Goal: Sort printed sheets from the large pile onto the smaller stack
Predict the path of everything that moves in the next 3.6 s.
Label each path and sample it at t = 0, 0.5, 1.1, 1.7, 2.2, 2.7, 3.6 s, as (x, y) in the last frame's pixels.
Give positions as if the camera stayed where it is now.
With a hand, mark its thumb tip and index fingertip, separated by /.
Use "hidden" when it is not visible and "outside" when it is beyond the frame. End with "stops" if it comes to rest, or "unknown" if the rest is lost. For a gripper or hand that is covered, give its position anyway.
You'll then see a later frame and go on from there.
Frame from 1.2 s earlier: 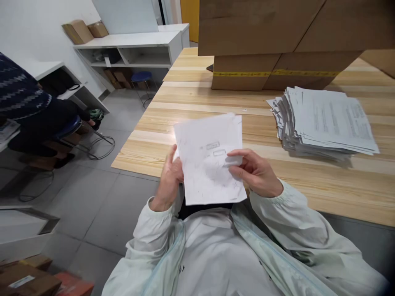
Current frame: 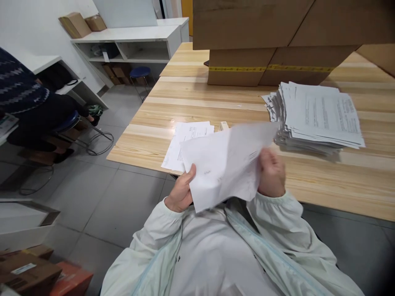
bunch of white sheets with small rectangle diagrams: (227, 164) (230, 165) (299, 145) (291, 149) (262, 182) (256, 170) (256, 180)
left hand: (196, 163)/(206, 160) (193, 154)/(206, 152) (261, 153)/(259, 155) (258, 152)/(254, 150) (253, 182)/(253, 171) (240, 168)/(241, 157) (237, 167)/(243, 157)
right hand: (255, 151)/(248, 158) (262, 149)/(268, 167) (281, 156)/(287, 153) (280, 157)/(284, 155) (270, 162)/(270, 174) (262, 152)/(262, 164) (209, 122)/(205, 119)

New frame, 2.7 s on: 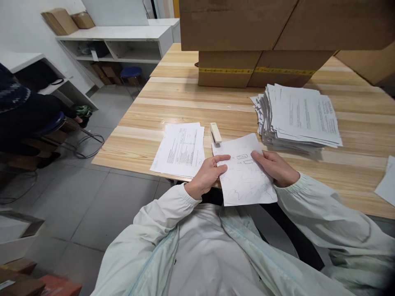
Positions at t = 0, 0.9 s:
bunch of white sheets with small rectangle diagrams: (244, 171) (245, 181)
right hand: (250, 153)/(251, 164) (199, 124)/(196, 121)

